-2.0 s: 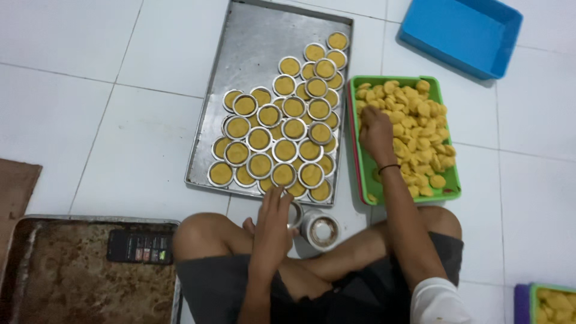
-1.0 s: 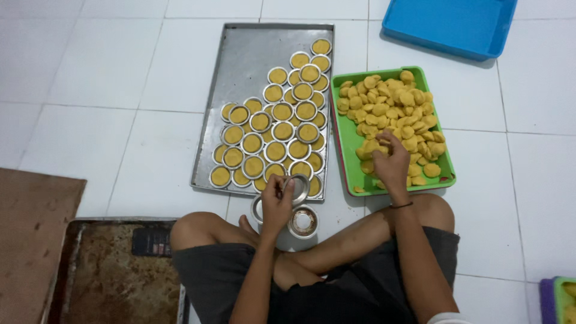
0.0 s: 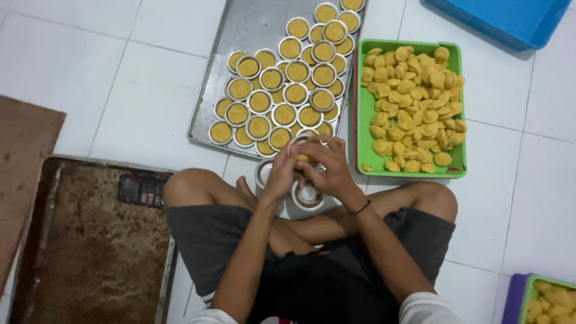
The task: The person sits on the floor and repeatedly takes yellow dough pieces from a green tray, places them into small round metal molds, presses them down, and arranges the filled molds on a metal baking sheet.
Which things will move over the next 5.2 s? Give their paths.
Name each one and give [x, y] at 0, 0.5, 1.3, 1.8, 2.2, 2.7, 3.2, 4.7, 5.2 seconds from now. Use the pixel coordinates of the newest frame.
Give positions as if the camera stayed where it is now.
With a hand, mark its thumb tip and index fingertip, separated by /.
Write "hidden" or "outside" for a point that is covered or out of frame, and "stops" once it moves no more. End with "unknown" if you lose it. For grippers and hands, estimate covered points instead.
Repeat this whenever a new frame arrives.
round metal mold: [304, 151] [310, 159] [293, 148] [285, 66] [268, 40] stops
round metal mold: hidden hidden hidden [271, 169] [276, 168] [277, 177] [313, 176] [314, 159] [309, 162]
yellow dough piece: [303, 157] [310, 160] [296, 149] [279, 83] [267, 39] stops
left hand: [293, 146]/[303, 141] [308, 156]/[316, 143] [282, 136]/[286, 134] [295, 171]/[269, 144] [291, 188]/[271, 153] [291, 176]/[279, 182] [312, 166]/[302, 180] [305, 161]/[312, 145] [299, 157]/[304, 144]
right hand: [295, 164]/[295, 151] [304, 165]/[304, 165] [290, 178]/[301, 145] [284, 65]/[277, 65] [273, 58]/[272, 42] [366, 84]/[370, 75] [393, 132]/[390, 156] [308, 169]/[309, 167] [342, 155]/[337, 159]

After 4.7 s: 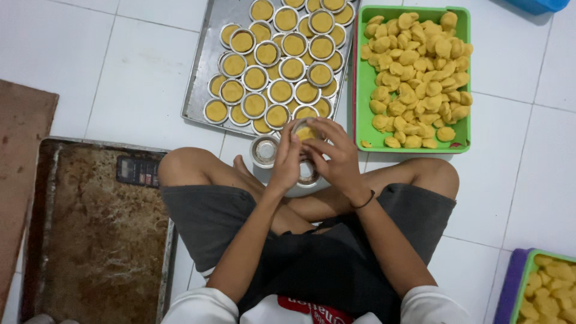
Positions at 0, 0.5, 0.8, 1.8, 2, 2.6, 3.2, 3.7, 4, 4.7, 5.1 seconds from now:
round metal mold: [307, 133] [303, 138] [305, 136] [306, 135] [302, 135] [317, 143] [294, 132] [248, 8] [233, 12] stops
yellow dough piece: [306, 134] [304, 139] [309, 138] [309, 137] [306, 136] [315, 145] [299, 132] [257, 54] [234, 12] stops
left hand: [298, 135]/[306, 119] [294, 133]/[299, 119] [301, 134]/[295, 118] [306, 135]/[296, 116] [297, 132]/[294, 117] [320, 146]/[321, 126] [274, 122]/[287, 121] [284, 162]/[259, 127] [284, 168]/[263, 133] [273, 167]/[264, 129] [279, 167]/[268, 131]
right hand: [302, 144]/[302, 142] [337, 128]/[333, 134] [359, 121]/[358, 123] [363, 126]/[361, 123] [347, 130]/[353, 122] [326, 137]/[325, 146] [280, 154]/[278, 130] [237, 12]/[238, 16] [224, 31]/[230, 19] [361, 132]/[363, 126] [416, 122]/[428, 106]

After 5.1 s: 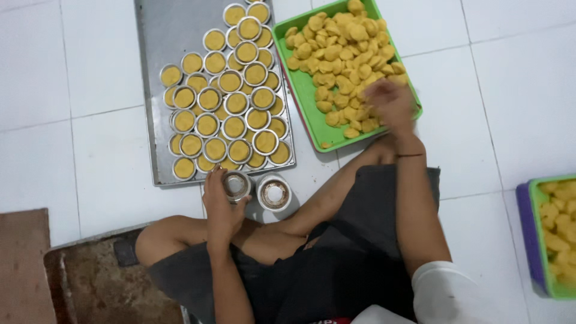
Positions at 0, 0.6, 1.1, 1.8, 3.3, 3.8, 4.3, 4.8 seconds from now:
round metal mold: [235, 185] [233, 185] [267, 170] [265, 166] [221, 55] stops
yellow dough piece: hidden hidden [303, 139] [269, 165] [218, 58] stops
left hand: [251, 200]/[227, 172] [250, 201]/[229, 170] [248, 169]/[252, 163] [248, 178]/[241, 160] [229, 186]/[230, 182] [243, 199]/[224, 171] [240, 194]/[227, 171] [230, 182]/[233, 179]
right hand: [365, 108]/[369, 90] [365, 89]/[374, 93] [300, 148]/[301, 133] [262, 160]/[266, 169] [321, 109]/[324, 99] [321, 93]/[322, 98] [319, 105]/[330, 125] [296, 146]/[299, 136]

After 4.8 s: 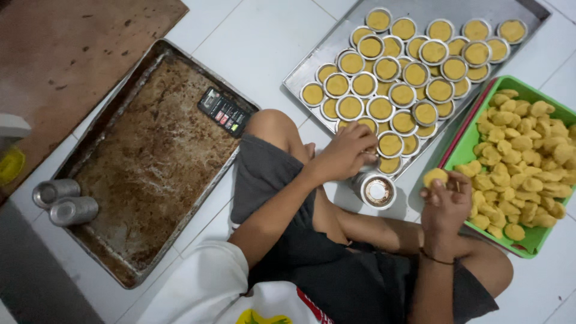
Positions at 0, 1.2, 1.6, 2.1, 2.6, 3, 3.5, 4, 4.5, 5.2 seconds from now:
round metal mold: [364, 153] [397, 179] [397, 176] [392, 170] [410, 128] [386, 125] stops
round metal mold: hidden [353, 151] [353, 151] [353, 151] [353, 151] [361, 154] [377, 156] [392, 165] [395, 169] [387, 102]
yellow dough piece: [436, 178] [403, 180] [400, 176] [393, 168] [408, 124] [393, 124] [393, 124] [393, 124] [393, 124] hidden
yellow dough piece: hidden hidden hidden hidden hidden hidden [462, 162] [394, 162] [392, 168] [386, 101]
left hand: [373, 153]/[375, 152] [403, 171]/[414, 163] [415, 178]/[430, 165] [396, 167]/[400, 134] [364, 162]/[364, 123] [351, 172]/[368, 139] [374, 145]/[370, 146] [400, 166]/[405, 152] [401, 179]/[413, 154] [377, 155]/[369, 124]
right hand: [438, 180]/[450, 176] [410, 180]/[411, 170] [410, 174]/[412, 164] [392, 165]/[400, 150] [409, 113]/[412, 111] [453, 159]/[464, 150] [451, 160]/[483, 152] [402, 156]/[394, 171] [402, 162]/[394, 174] [386, 104]/[384, 95]

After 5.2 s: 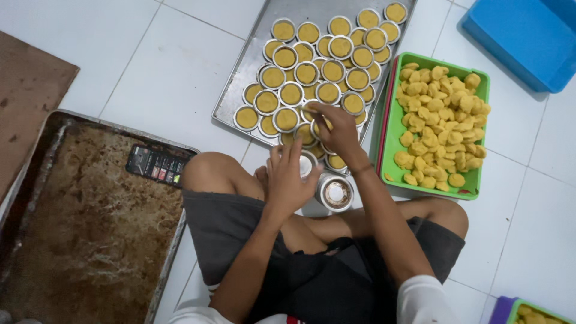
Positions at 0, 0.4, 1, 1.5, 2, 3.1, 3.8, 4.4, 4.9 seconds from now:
round metal mold: [312, 112] [297, 111] stops
round metal mold: [304, 165] [305, 166] [325, 171] [329, 159] [337, 162] [334, 154] [272, 100] stops
round metal mold: hidden hidden hidden [293, 166] [293, 166] [293, 166] [300, 164] [322, 162] [333, 162]
yellow dough piece: [311, 112] [296, 113] [296, 113] [296, 113] [296, 113] hidden hidden hidden hidden
yellow dough piece: hidden hidden [394, 138] [356, 156] [339, 161] [330, 158] [274, 101] [268, 100] [268, 100]
left hand: [321, 168]/[303, 140] [305, 188]/[299, 149] [327, 166]/[313, 177] [320, 153]/[321, 150] [344, 168]/[346, 149] [329, 149]/[338, 137] [302, 184]/[301, 147] [325, 159]/[315, 162] [326, 149]/[317, 160]
right hand: [313, 115]/[307, 107] [384, 128]/[382, 119] [390, 146]/[405, 134] [352, 166]/[364, 151] [345, 164]/[340, 163] [323, 171]/[329, 147] [284, 117]/[273, 104] [394, 165]/[398, 156] [425, 153]/[419, 161]

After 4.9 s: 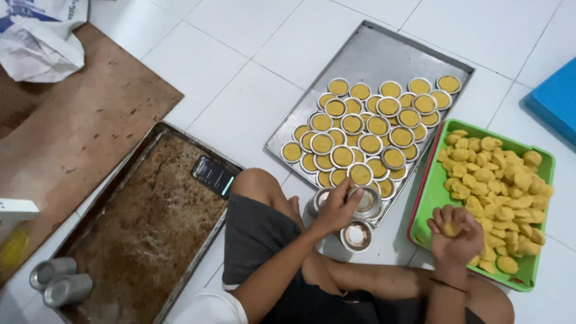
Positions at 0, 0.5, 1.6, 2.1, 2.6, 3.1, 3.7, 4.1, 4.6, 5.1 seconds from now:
round metal mold: [364, 201] [361, 201] [366, 194] [368, 206] [372, 195] [384, 145] [381, 154] stops
round metal mold: hidden hidden hidden hidden [345, 183] [340, 179] [361, 195] [364, 198] [368, 203] [371, 199]
yellow dough piece: [451, 229] [353, 202] [367, 193] [366, 206] [372, 195] [384, 144] [381, 154] stops
yellow dough piece: hidden hidden hidden hidden hidden hidden hidden hidden [455, 216] [382, 206]
left hand: [361, 189]/[351, 198] [357, 186]/[368, 186] [363, 186]/[370, 186] [381, 207]/[379, 193] [343, 178]/[336, 166] [335, 169]/[343, 162] [367, 196]/[373, 186] [369, 201]/[376, 192] [374, 204]/[377, 190] [371, 187]/[381, 187]
right hand: [466, 218]/[458, 225] [356, 202]/[356, 193] [380, 193]/[382, 185] [382, 198]/[382, 196] [386, 197]/[393, 197] [395, 143]/[399, 140] [452, 219]/[462, 210] [449, 221]/[469, 224] [446, 223]/[468, 220] [370, 210]/[379, 197]

